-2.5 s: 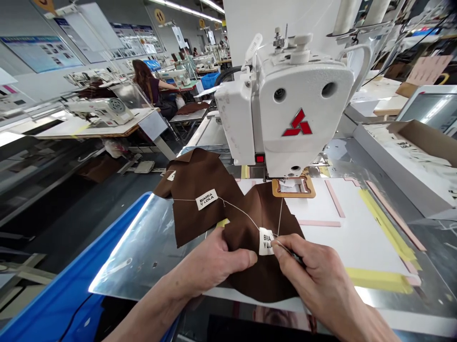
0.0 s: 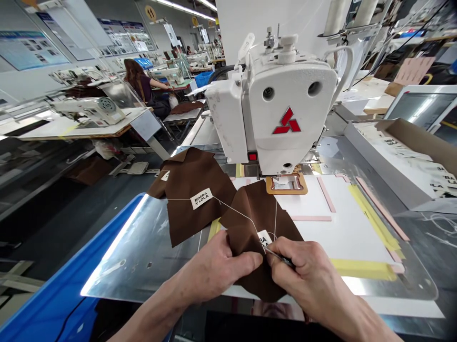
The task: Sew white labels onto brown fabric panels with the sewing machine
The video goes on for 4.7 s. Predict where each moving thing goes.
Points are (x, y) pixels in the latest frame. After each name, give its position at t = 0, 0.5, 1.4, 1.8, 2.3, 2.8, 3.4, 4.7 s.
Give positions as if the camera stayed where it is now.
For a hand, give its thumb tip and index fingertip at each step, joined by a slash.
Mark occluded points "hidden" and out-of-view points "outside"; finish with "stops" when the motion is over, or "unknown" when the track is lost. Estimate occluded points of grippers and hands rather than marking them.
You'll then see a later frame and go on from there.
brown fabric panel with white label: (260, 237) (260, 236) (258, 237) (258, 237) (258, 234) (263, 227) (269, 221) (275, 220)
small metal scissors: (281, 257) (286, 252) (285, 244) (287, 245) (295, 244) (297, 234) (299, 223) hidden
left hand: (261, 258)/(254, 261) (265, 250)/(264, 236) (262, 244)/(264, 240) (262, 239)/(265, 237) (253, 225)/(253, 227) (259, 237)/(237, 262) (260, 239)/(265, 243) (265, 237)/(269, 248)
right hand: (274, 262)/(277, 275) (271, 252)/(273, 268) (269, 241)/(279, 263) (270, 242)/(280, 264) (277, 243)/(272, 238) (278, 247)/(266, 236) (284, 219)/(281, 246) (278, 231)/(289, 269)

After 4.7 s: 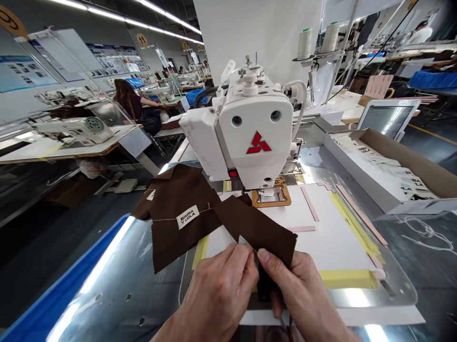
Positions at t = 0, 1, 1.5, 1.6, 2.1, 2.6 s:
brown fabric panel with white label: (258, 237) (260, 238) (253, 253) (248, 256) (242, 257) (243, 256)
small metal scissors: hidden hidden (238, 321) (237, 340) (246, 338) (255, 337)
left hand: (248, 256)/(253, 268) (244, 259)/(253, 266) (230, 250)/(235, 252) (227, 245)/(222, 259) (221, 247)/(215, 264) (222, 247)/(221, 258)
right hand: (259, 250)/(273, 289) (262, 243)/(263, 280) (253, 307)/(229, 275) (250, 317)/(232, 296) (257, 320)/(245, 305) (261, 316)/(241, 288)

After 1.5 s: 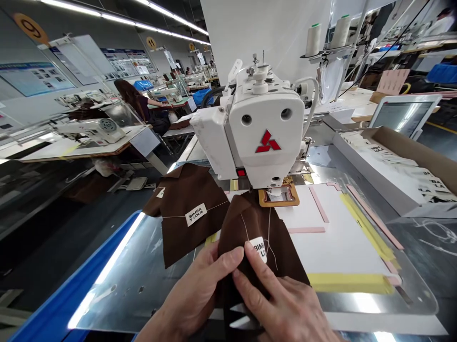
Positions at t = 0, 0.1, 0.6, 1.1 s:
brown fabric panel with white label: (261, 252) (256, 255) (250, 255) (250, 254)
small metal scissors: (246, 318) (245, 337) (254, 336) (263, 335)
left hand: (239, 248)/(242, 250) (235, 243)/(230, 257) (230, 245)/(224, 261) (230, 245)/(229, 256)
right hand: (260, 306)/(236, 272) (258, 315)/(240, 293) (265, 318)/(253, 303) (269, 314)/(249, 286)

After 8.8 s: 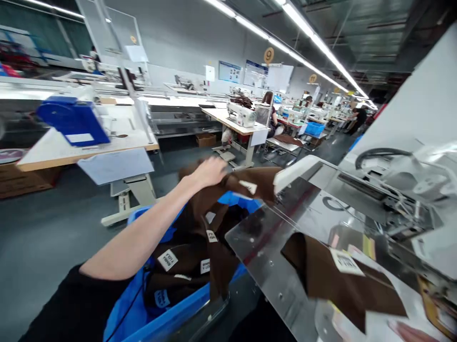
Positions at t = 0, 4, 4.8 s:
left hand: (238, 169)/(233, 168) (418, 284)/(418, 282) outside/(453, 341)

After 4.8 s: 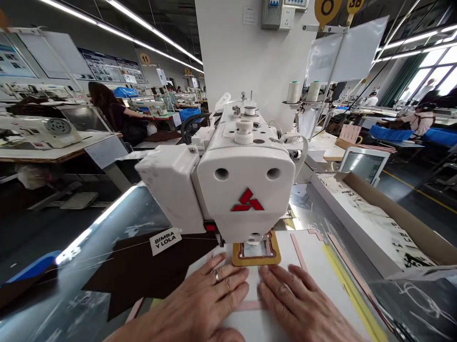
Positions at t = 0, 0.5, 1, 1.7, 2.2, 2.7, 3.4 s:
left hand: outside/(251, 291) outside/(248, 287) outside/(253, 277) (245, 341)/(254, 274) outside/(251, 266) stops
right hand: outside/(259, 287) outside/(270, 283) (267, 341)/(264, 272) (271, 332)/(263, 278) outside/(260, 273) (256, 336)/(248, 247) (256, 314)/(248, 254)

